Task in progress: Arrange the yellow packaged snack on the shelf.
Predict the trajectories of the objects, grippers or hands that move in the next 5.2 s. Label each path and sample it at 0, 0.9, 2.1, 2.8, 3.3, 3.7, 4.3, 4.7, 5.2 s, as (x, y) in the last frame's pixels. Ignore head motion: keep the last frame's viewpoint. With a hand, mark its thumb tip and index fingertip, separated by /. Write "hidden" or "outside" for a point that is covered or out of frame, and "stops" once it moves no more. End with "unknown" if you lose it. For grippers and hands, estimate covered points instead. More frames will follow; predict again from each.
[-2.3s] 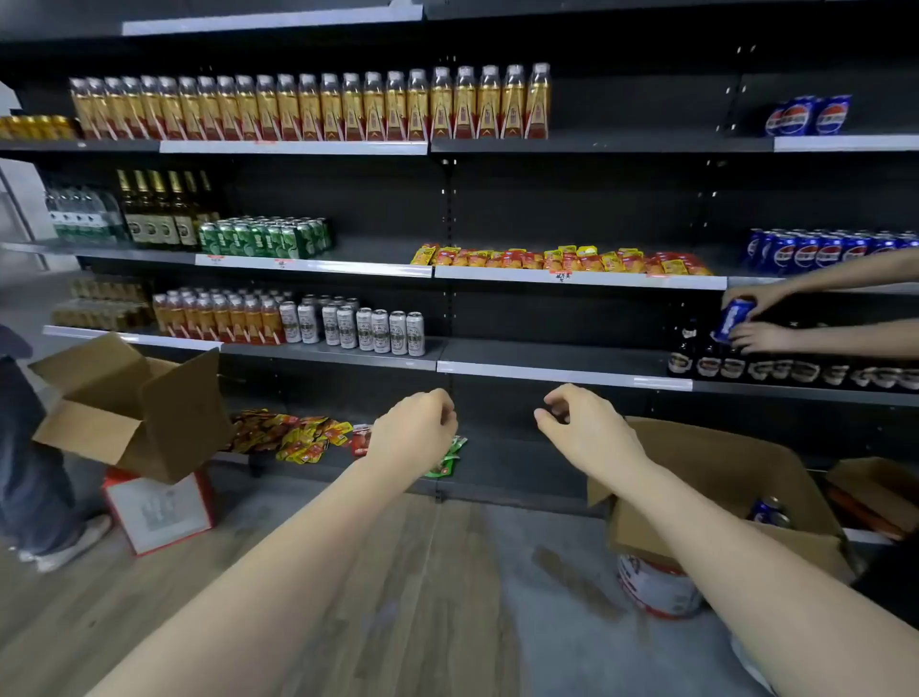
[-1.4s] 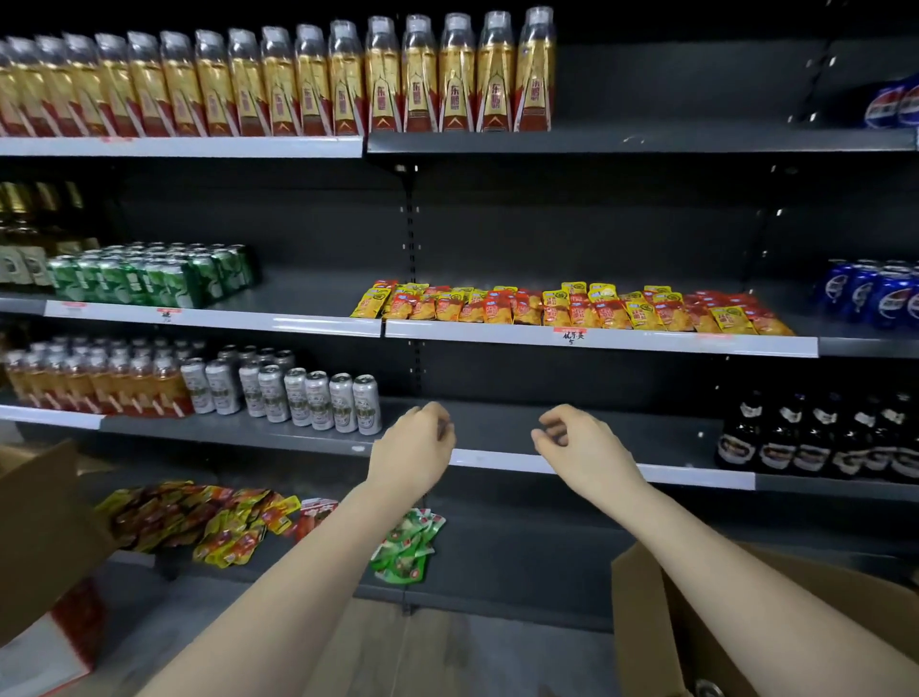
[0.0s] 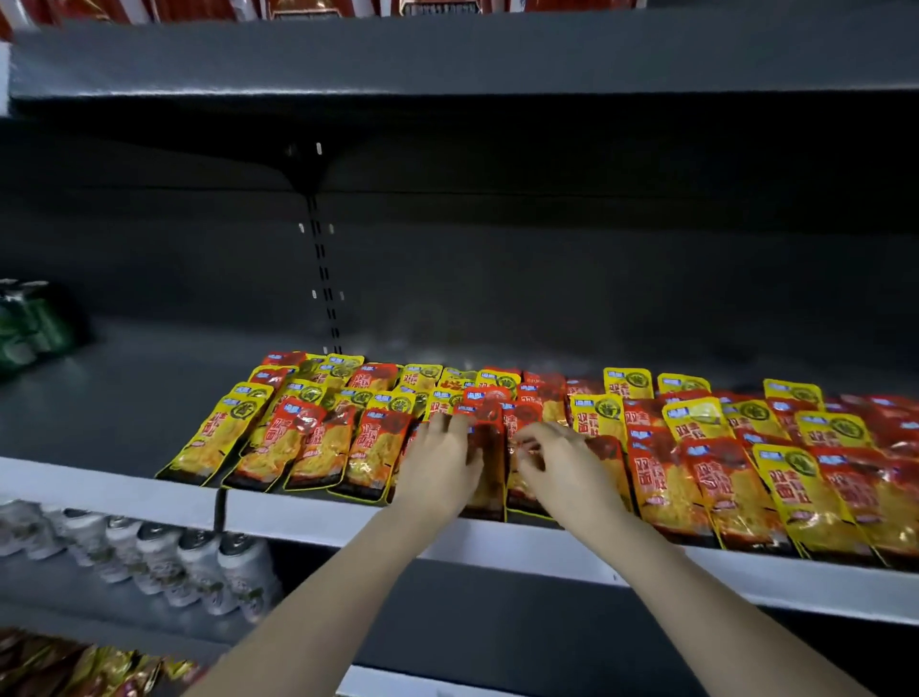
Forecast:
yellow snack packet: (599, 424) (599, 424) (603, 421) (611, 361) (464, 354) (447, 356) (456, 351) (448, 361) (440, 387)
left hand: (477, 445)/(468, 416) (482, 438)/(486, 415) (620, 481)/(591, 435) (577, 408)/(566, 387) (454, 360)/(449, 366) (425, 382)/(417, 369) (435, 401)/(428, 401) (448, 416)/(426, 415) (444, 406)/(430, 411)
right hand: (517, 448)/(513, 433) (534, 418)/(527, 395) (613, 399)/(608, 382) (662, 340)/(659, 324) (485, 343)/(491, 308) (467, 355)/(472, 323) (474, 352)/(482, 320) (464, 360)/(472, 328) (456, 377)/(449, 356)

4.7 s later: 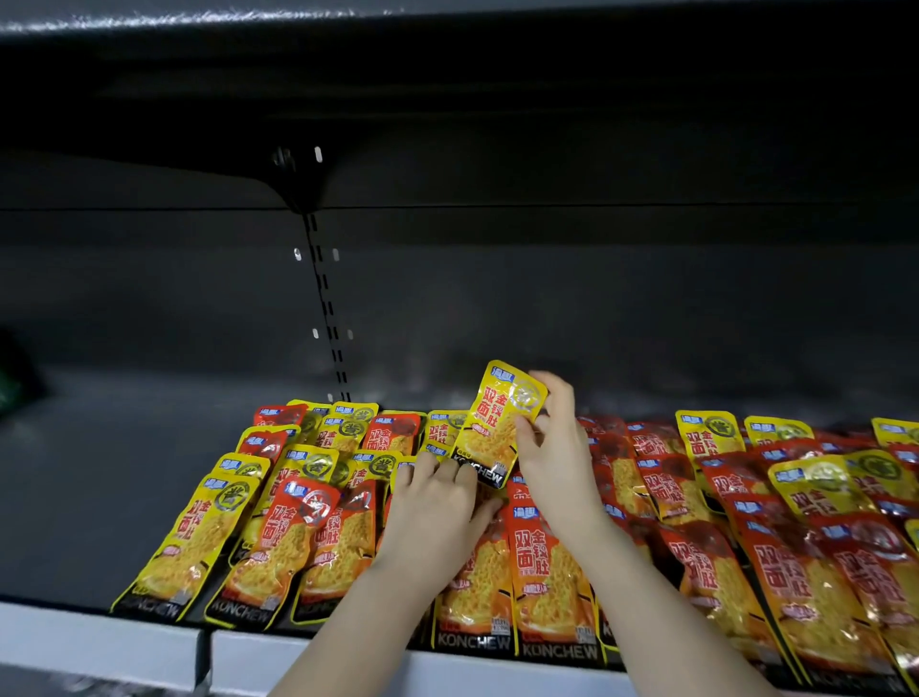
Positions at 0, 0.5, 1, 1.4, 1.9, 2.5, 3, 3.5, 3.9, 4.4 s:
yellow snack packet: (497, 423) (484, 450) (472, 465) (476, 484) (481, 512) (488, 552) stops
red snack packet: (475, 585) (475, 585) (475, 585) (475, 585) (478, 542) (555, 486) (721, 454) (731, 439) (714, 460) (684, 487)
left hand: (499, 491)/(466, 487) (493, 480)/(472, 483) (499, 494)/(474, 484) (506, 499)/(488, 479) (479, 452)/(479, 440) (527, 463)/(520, 439) (697, 507)/(668, 485) (730, 537)/(681, 490) (738, 550)/(710, 495) (733, 550)/(705, 501)
right hand: (514, 417)/(524, 377) (501, 435)/(490, 409) (485, 464)/(483, 468) (500, 446)/(491, 452) (484, 488)/(490, 443) (577, 439)/(581, 408) (745, 407)/(748, 391) (754, 413)/(770, 410) (727, 429)/(723, 398) (703, 469)/(683, 459)

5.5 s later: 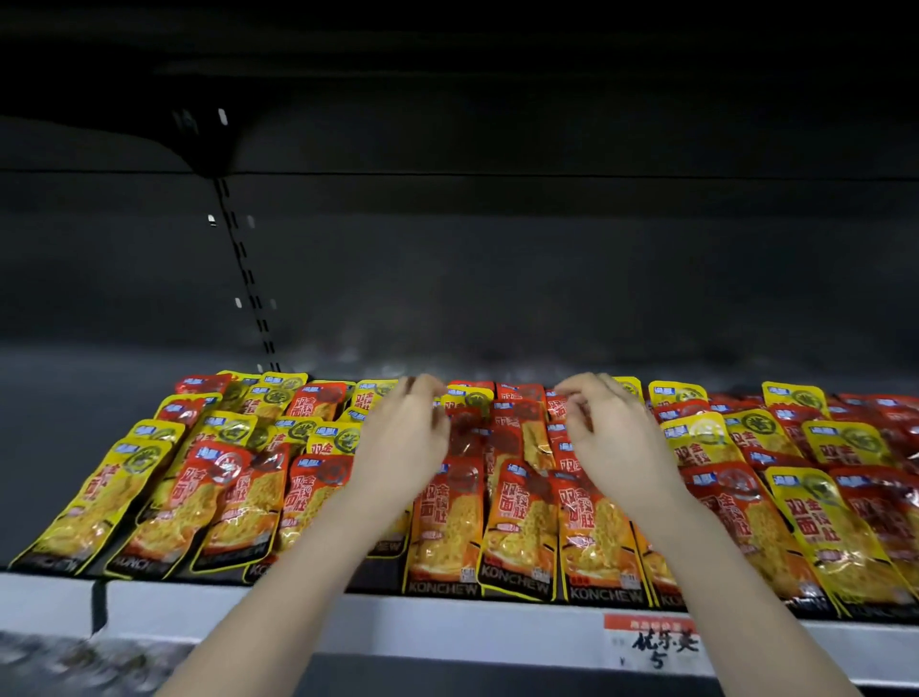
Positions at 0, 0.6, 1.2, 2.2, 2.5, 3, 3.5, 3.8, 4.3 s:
yellow snack packet: (467, 400) (467, 400) (467, 400) (467, 400) (467, 400) (461, 396) (461, 383) (479, 366) (516, 323)
left hand: (439, 408)/(441, 386) (439, 431)/(439, 413) (520, 505)/(513, 445) (505, 467)/(486, 432) (434, 403)/(435, 384) (459, 417)/(447, 401) (458, 418)/(446, 394) (455, 413)/(447, 394) (439, 406)/(457, 390)
right hand: (573, 404)/(557, 391) (457, 447)/(456, 423) (523, 508)/(522, 458) (493, 486)/(475, 444) (492, 378)/(480, 357) (480, 391)/(480, 376) (485, 374)/(466, 363) (516, 343)/(507, 334) (570, 319)/(572, 307)

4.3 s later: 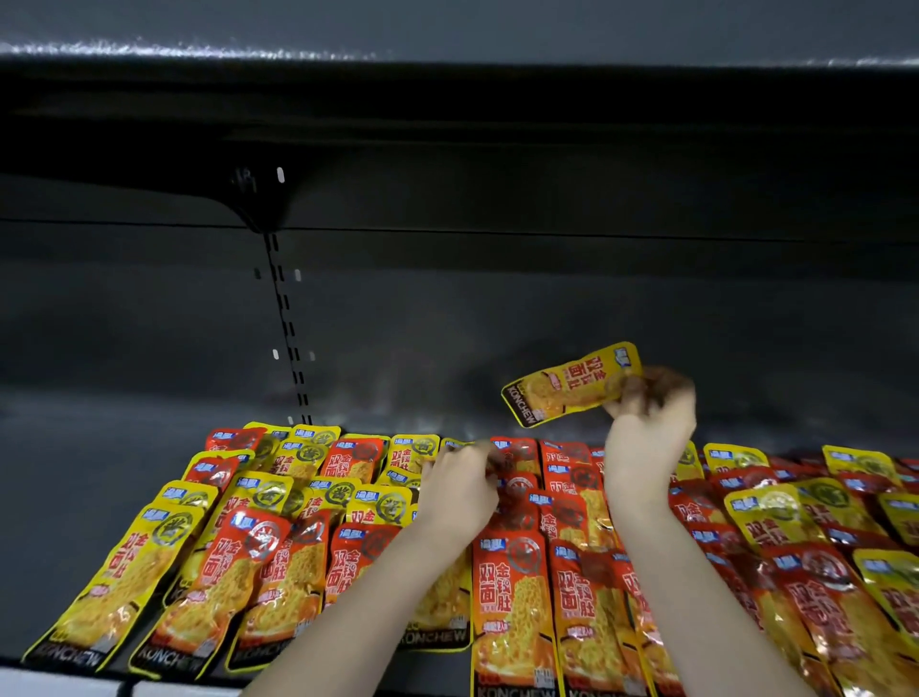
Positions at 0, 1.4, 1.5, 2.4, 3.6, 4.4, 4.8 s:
yellow snack packet: (572, 384) (456, 489) (456, 489) (456, 489) hidden hidden hidden
red snack packet: (355, 563) (355, 563) (355, 563) (341, 600) (534, 411) (519, 425) (517, 452)
left hand: (485, 468)/(502, 449) (397, 515)/(389, 490) (399, 521)/(389, 485) (354, 491)/(366, 486) (505, 450)/(509, 416) (505, 458)/(503, 425) (507, 461)/(508, 432)
right hand: (632, 383)/(637, 371) (414, 561)/(429, 514) (411, 562)/(424, 516) (373, 559)/(387, 495) (559, 390)/(564, 384) (539, 414)/(535, 379) (536, 443)/(530, 431)

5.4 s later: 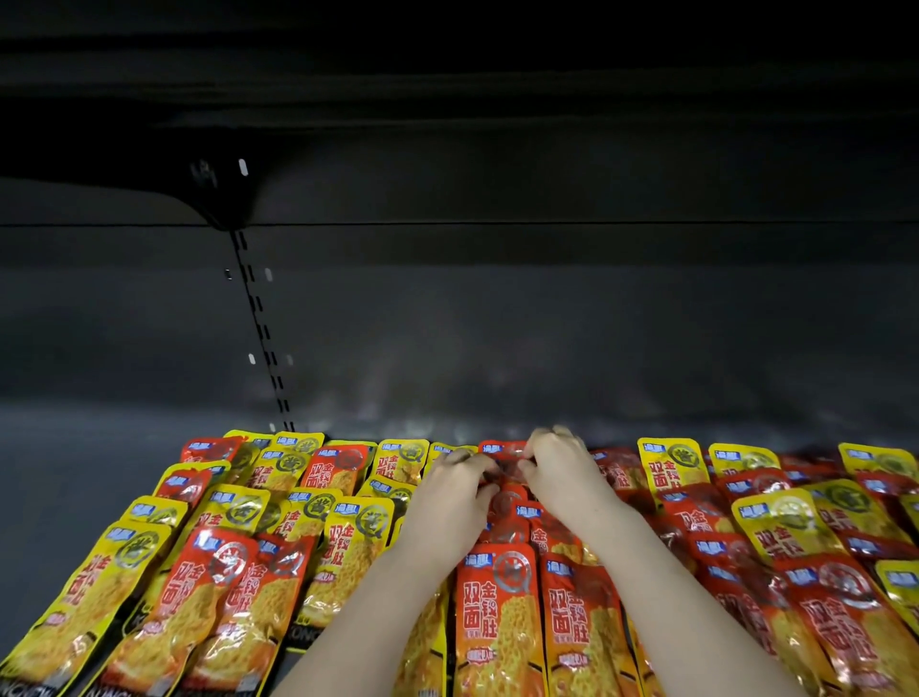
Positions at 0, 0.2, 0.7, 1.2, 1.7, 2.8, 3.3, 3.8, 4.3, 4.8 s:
yellow snack packet: (673, 464) (673, 464) (673, 464) (673, 464) (673, 464) (675, 457) (669, 400) (424, 522) (317, 612) (334, 630)
red snack packet: (253, 616) (253, 616) (253, 616) (253, 616) (253, 616) (253, 616) (253, 616) (244, 630) (235, 644) (256, 632)
left hand: (493, 473)/(501, 458) (493, 473)/(502, 458) (489, 459)/(496, 448) (554, 484)/(553, 462) (693, 528)/(661, 498) (721, 550)/(700, 533) (682, 505)/(676, 491) (430, 484)/(416, 437) (301, 526)/(321, 493) (303, 560)/(305, 525)
right hand: (522, 453)/(526, 446) (513, 452)/(521, 440) (529, 438)/(522, 426) (576, 465)/(564, 450) (698, 502)/(673, 482) (694, 432)/(677, 415) (724, 365)/(721, 338) (463, 447)/(450, 431) (348, 524)/(328, 517) (367, 554)/(329, 527)

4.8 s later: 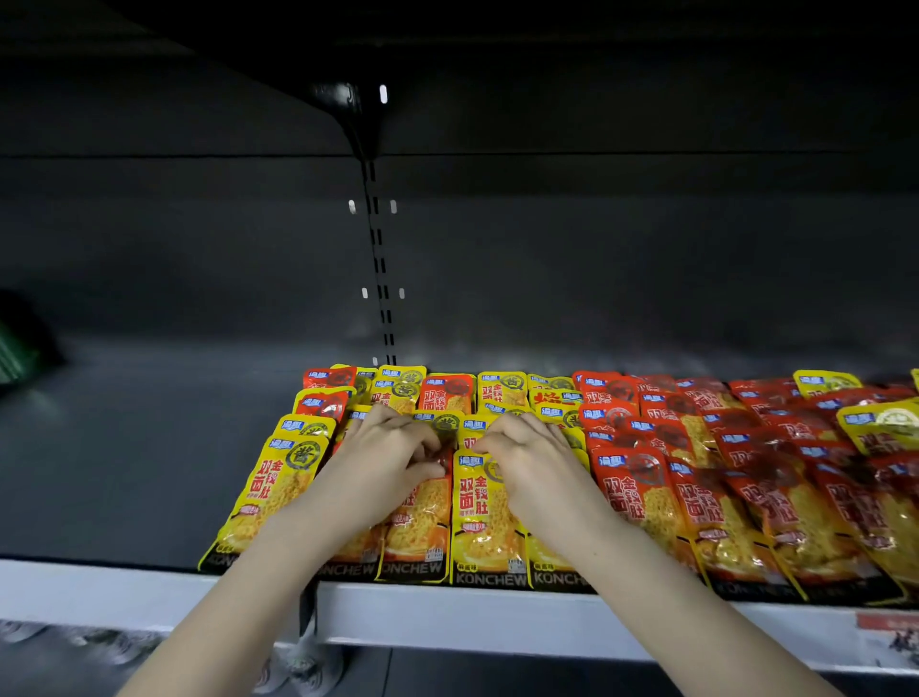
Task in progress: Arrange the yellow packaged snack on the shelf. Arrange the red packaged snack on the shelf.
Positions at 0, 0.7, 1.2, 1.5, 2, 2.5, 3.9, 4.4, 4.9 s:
red snack packet: (418, 523) (413, 517) (462, 419) (604, 400) (861, 388) outside (915, 379) (884, 389) (875, 390)
left hand: (451, 464)/(442, 437) (451, 494)/(444, 404) (454, 403)/(452, 376) (575, 384)/(563, 371) (799, 369)/(799, 358) (811, 368)/(822, 363) (869, 394)/(853, 397) (859, 407)/(863, 408) (860, 393)/(841, 368)
right hand: (506, 459)/(467, 438) (435, 447)/(449, 439) (499, 371)/(504, 379) (623, 335)/(606, 364) (820, 347)/(803, 356) outside (914, 349)/(902, 341) (867, 369)/(857, 363) (874, 367)/(863, 375)

